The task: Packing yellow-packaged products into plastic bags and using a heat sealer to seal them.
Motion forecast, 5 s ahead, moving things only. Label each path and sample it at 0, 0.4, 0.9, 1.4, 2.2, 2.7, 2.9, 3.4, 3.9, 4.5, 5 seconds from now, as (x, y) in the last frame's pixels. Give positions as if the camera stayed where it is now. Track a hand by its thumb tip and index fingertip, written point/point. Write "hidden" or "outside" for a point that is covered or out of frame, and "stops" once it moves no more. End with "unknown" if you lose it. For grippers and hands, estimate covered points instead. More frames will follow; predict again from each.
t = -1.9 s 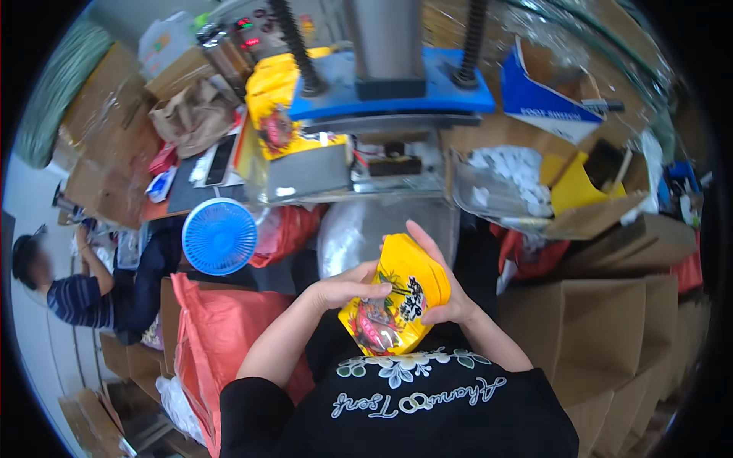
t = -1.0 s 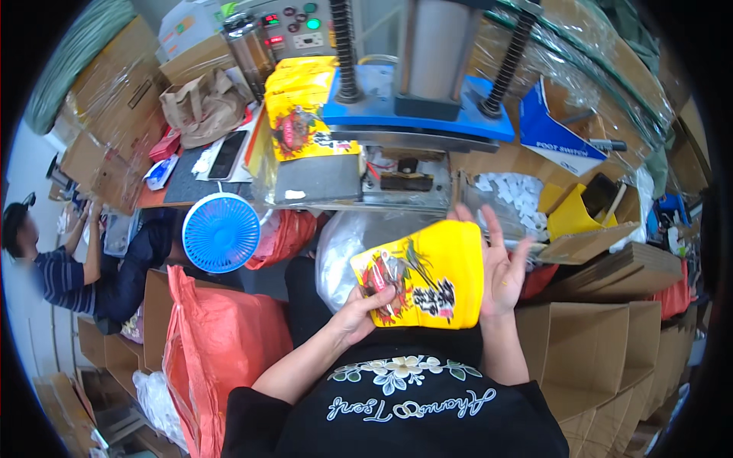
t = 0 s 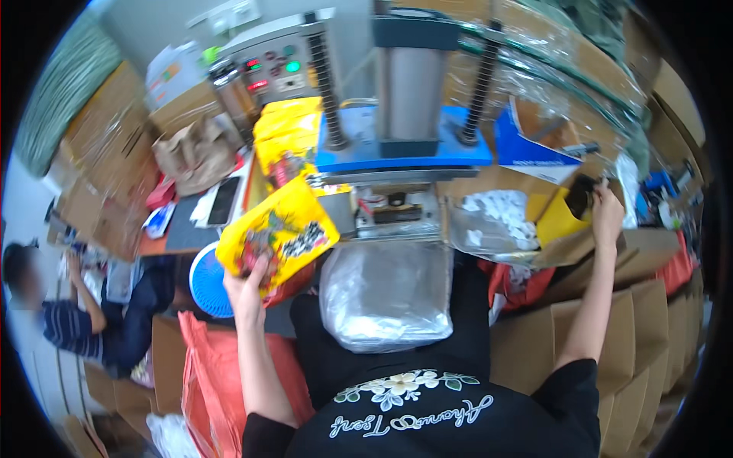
stack of yellow pouches: (278, 235) (298, 192) (301, 198) (297, 208) stops
yellow printed pouch: hidden hidden hidden hidden (367, 248) (396, 272) (393, 257) (386, 241) (393, 238) hidden hidden
yellow printed pouch: hidden hidden hidden hidden hidden hidden hidden hidden (330, 235) (396, 272) (392, 250)
white plastic spout: hidden hidden hidden hidden (451, 236) (407, 244) (393, 209) hidden hidden hidden hidden
white plastic spout: hidden hidden hidden hidden hidden hidden hidden hidden (470, 220) (401, 239) hidden
left hand: (265, 257)/(251, 243) (286, 195)/(267, 179) (293, 214)/(245, 201) (286, 224)/(243, 209) (354, 266)/(355, 259) (385, 278)/(388, 283) (385, 249)/(388, 255) (367, 229)/(364, 229) (324, 255)/(322, 248) (385, 279)/(385, 284) (380, 235)/(380, 236)
right hand: (597, 188)/(598, 184) (584, 190)/(584, 184) (532, 221)/(530, 214) (479, 237)/(482, 226) (452, 242)/(455, 228) (413, 253)/(411, 240) (438, 235)/(438, 219) (464, 212)/(462, 201) (471, 229)/(468, 212) (412, 253)/(412, 231) (482, 214)/(487, 199)

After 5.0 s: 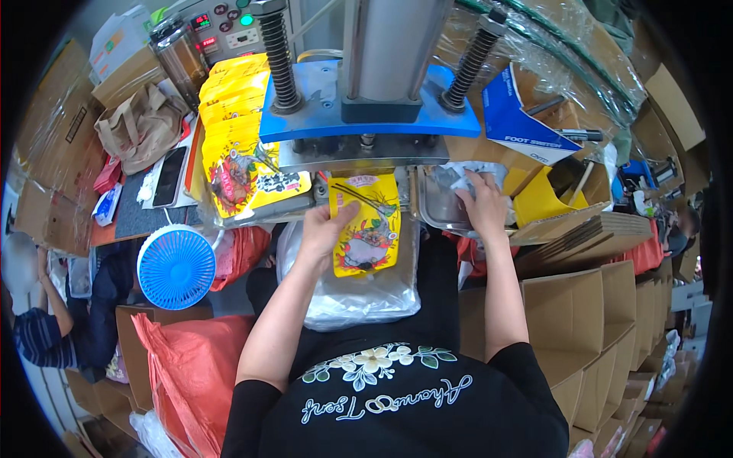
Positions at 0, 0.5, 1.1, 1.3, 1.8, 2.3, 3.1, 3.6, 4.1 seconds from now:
yellow printed pouch: hidden (277, 198) (369, 260) (367, 237) (357, 221) (363, 259) (363, 259) (363, 259) hidden
yellow printed pouch: hidden hidden hidden hidden hidden hidden hidden (309, 210) (355, 251)
white plastic spout: hidden hidden (385, 251) (378, 199) hidden hidden hidden hidden hidden
left hand: (352, 205)/(352, 206) (271, 220)/(270, 206) (355, 271)/(355, 265) (357, 239)/(359, 245) (340, 204)/(343, 205) (274, 212)/(266, 191) (285, 222)/(268, 190) (292, 232)/(291, 223) (344, 261)/(342, 262)
right hand: (466, 187)/(472, 171) (464, 198)/(465, 186) (395, 252)/(388, 242) (404, 226)/(400, 206) (475, 207)/(477, 200) (466, 230)/(469, 229) (473, 272)/(475, 268) (466, 204)/(463, 192) (397, 243)/(397, 230)

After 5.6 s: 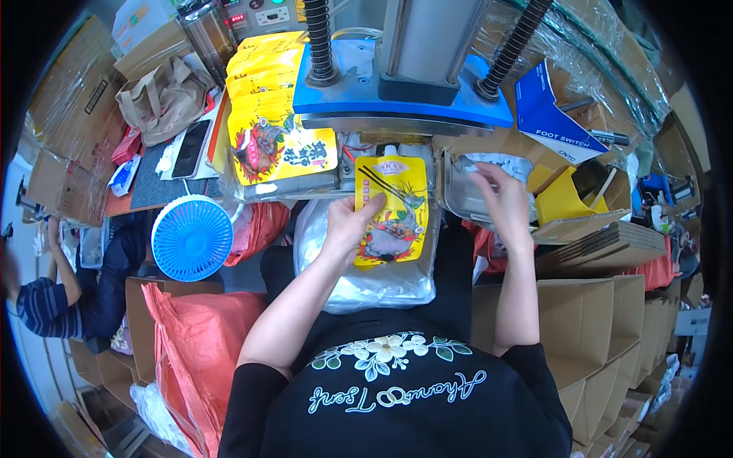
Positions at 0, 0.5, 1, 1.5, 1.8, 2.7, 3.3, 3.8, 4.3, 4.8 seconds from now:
yellow printed pouch: (391, 211) (388, 183) (388, 183) hidden hidden hidden hidden hidden hidden hidden
yellow printed pouch: hidden hidden (366, 214) (387, 221) (390, 202) (385, 204) hidden hidden hidden hidden
yellow printed pouch: hidden hidden hidden hidden hidden (378, 231) (391, 203) (394, 195) hidden hidden
yellow printed pouch: hidden hidden hidden hidden hidden hidden hidden (299, 174) (381, 236) (392, 200)
white plastic spout: hidden (486, 190) (453, 195) (396, 170) (395, 174) (391, 190) hidden hidden hidden hidden
white plastic spout: hidden hidden hidden hidden hidden hidden hidden (472, 176) (399, 211) (395, 203)
left hand: (384, 196)/(386, 201) (334, 188)/(309, 156) (353, 229)/(352, 225) (377, 208)/(378, 214) (378, 180)/(383, 186) (364, 240)/(362, 235) (380, 181)/(386, 187) (304, 204)/(300, 191) (366, 237)/(365, 237) (376, 177)/(380, 186)
right hand: (476, 178)/(482, 166) (487, 194)/(489, 184) (451, 202)/(450, 186) (434, 190)/(437, 170) (474, 187)/(474, 174) (413, 217)/(413, 202) (471, 170)/(473, 159) (471, 183)/(473, 168) (401, 218)/(403, 203) (477, 190)/(482, 181)

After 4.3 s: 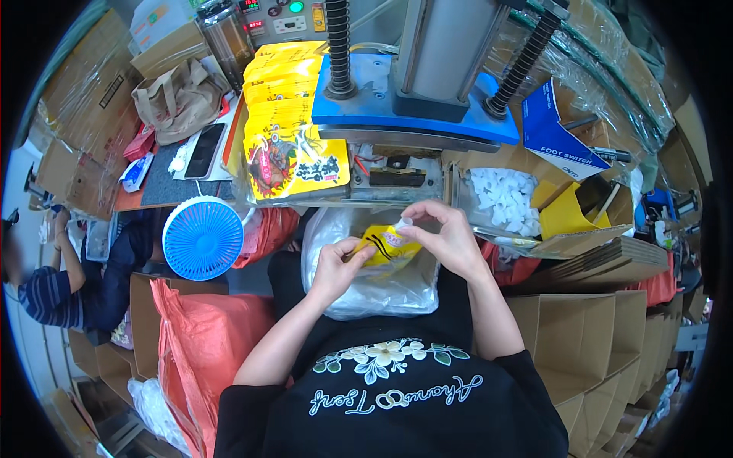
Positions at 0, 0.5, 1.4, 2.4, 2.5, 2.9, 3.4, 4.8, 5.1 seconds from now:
yellow printed pouch: (387, 246) (398, 212) (385, 216) hidden hidden hidden hidden hidden hidden
yellow printed pouch: hidden hidden (379, 245) (397, 215) (395, 217) (395, 204) (395, 204) hidden hidden
yellow printed pouch: hidden hidden hidden hidden hidden (275, 162) (295, 185) (400, 206) (400, 206)
white plastic spout: (404, 223) (401, 215) (395, 202) hidden hidden hidden hidden hidden hidden
left hand: (372, 247)/(371, 247) (383, 189)/(387, 198) (371, 250)/(372, 246) (383, 191)/(389, 201) (379, 192)/(383, 202) (313, 212)/(299, 184) (291, 210)/(297, 188) (329, 197)/(317, 173) (310, 215)/(312, 206)
right hand: (406, 229)/(409, 215) (481, 203)/(486, 194) (409, 234)/(411, 220) (477, 189)/(481, 178) (474, 189)/(477, 179) (479, 195)/(481, 186) (482, 199)/(482, 188) (477, 210)/(477, 193) (485, 204)/(491, 188)

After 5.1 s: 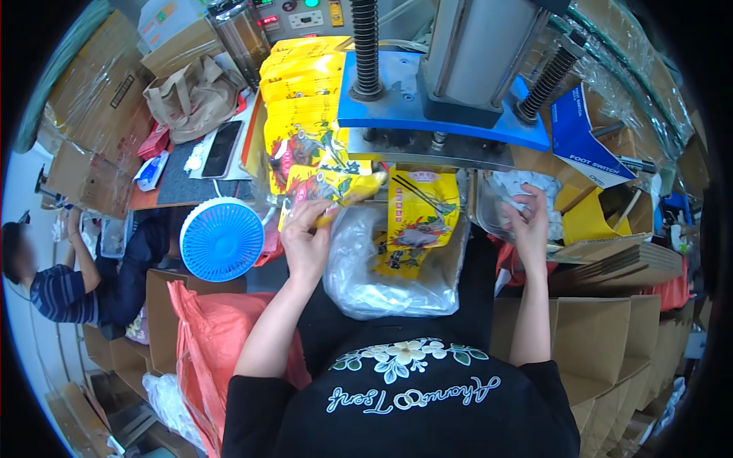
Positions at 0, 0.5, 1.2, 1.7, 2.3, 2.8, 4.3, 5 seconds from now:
yellow printed pouch: (332, 189) (409, 251) (409, 211) (417, 210) hidden hidden hidden hidden
yellow printed pouch: hidden hidden hidden (366, 208) (416, 226) (419, 202) (419, 202) hidden
white plastic spout: (519, 207) (428, 240) hidden hidden hidden hidden hidden hidden
white plastic spout: hidden hidden hidden (485, 202) (421, 169) hidden hidden hidden
white plastic spout: hidden hidden hidden hidden hidden hidden (490, 195) (431, 234)
left hand: (331, 215)/(332, 206) (398, 254)/(398, 253) (388, 187)/(378, 182) (358, 228)/(357, 222) (407, 206)/(409, 214) (361, 187)/(341, 160) (375, 189)/(360, 171) (390, 251)/(388, 245)
right hand: (507, 206)/(514, 190) (426, 247)/(427, 229) (500, 202)/(503, 188) (479, 208)/(484, 197) (479, 190)/(486, 176) (490, 210)/(490, 198) (495, 194)/(496, 186) (435, 239)/(430, 216)

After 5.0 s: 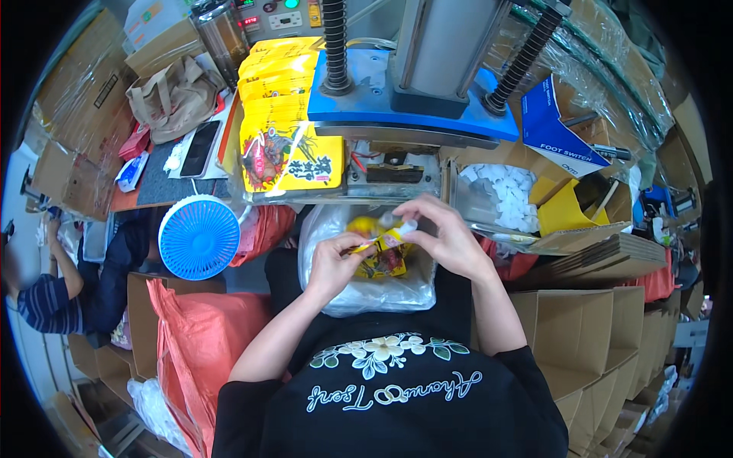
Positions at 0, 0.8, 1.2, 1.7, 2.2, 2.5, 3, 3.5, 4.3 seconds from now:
yellow printed pouch: (380, 243) (387, 209) (400, 211) hidden hidden hidden hidden hidden hidden
yellow printed pouch: hidden hidden (311, 181) (387, 241) (393, 212) (393, 205) (393, 205) hidden hidden
yellow printed pouch: hidden hidden hidden hidden hidden hidden (372, 233) (396, 214) (398, 208)
white plastic spout: hidden (465, 176) (465, 192) (406, 212) (402, 204) (400, 199) (395, 190) hidden hidden
white plastic spout: hidden hidden hidden hidden hidden hidden (408, 223) (398, 158) hidden
left hand: (367, 247)/(365, 242) (369, 186)/(361, 181) (308, 209)/(308, 202) (376, 240)/(374, 242) (381, 187)/(383, 194) (322, 205)/(305, 174) (359, 247)/(358, 240) (385, 196)/(389, 203) (305, 202)/(303, 192)
right hand: (411, 234)/(406, 211) (466, 182)/(467, 168) (462, 199)/(465, 187) (417, 220)/(415, 202) (489, 217)/(493, 206) (472, 203)/(472, 192) (412, 226)/(413, 211) (499, 199)/(509, 190) (493, 195)/(499, 188)

